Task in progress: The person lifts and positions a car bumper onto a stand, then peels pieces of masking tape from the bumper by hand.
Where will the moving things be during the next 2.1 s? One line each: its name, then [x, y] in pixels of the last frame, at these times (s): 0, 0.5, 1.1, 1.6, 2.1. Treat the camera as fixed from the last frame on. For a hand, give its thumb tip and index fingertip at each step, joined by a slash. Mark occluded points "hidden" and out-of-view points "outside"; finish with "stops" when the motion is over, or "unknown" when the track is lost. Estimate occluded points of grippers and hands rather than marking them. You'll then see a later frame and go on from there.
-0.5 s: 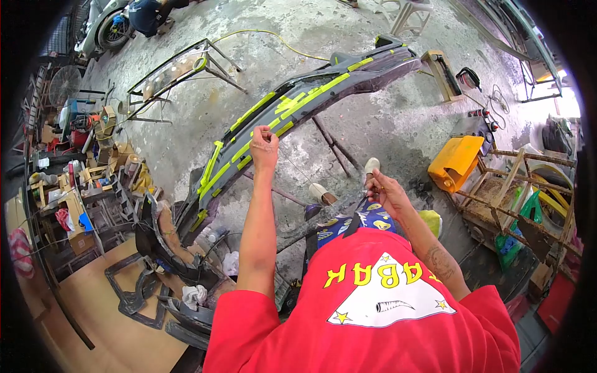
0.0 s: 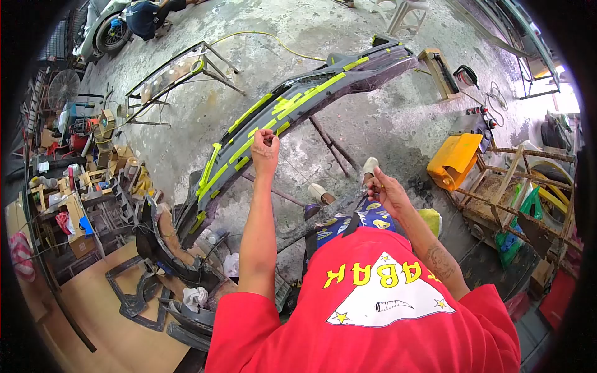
yellow-green masking tape strip: [283, 129] [283, 134] [293, 139] [303, 188] [325, 223]
small wad of yellow-green tape: hidden [382, 183] [383, 182] [337, 187] [329, 217]
left hand: [276, 134]/[271, 131] [281, 133]/[275, 131] [285, 143]/[280, 140] [292, 190]/[291, 184] [318, 223]/[317, 219]
right hand: [379, 166]/[375, 181] [384, 165]/[380, 175] [384, 160]/[378, 173] [339, 187]/[334, 181] [334, 224]/[331, 211]

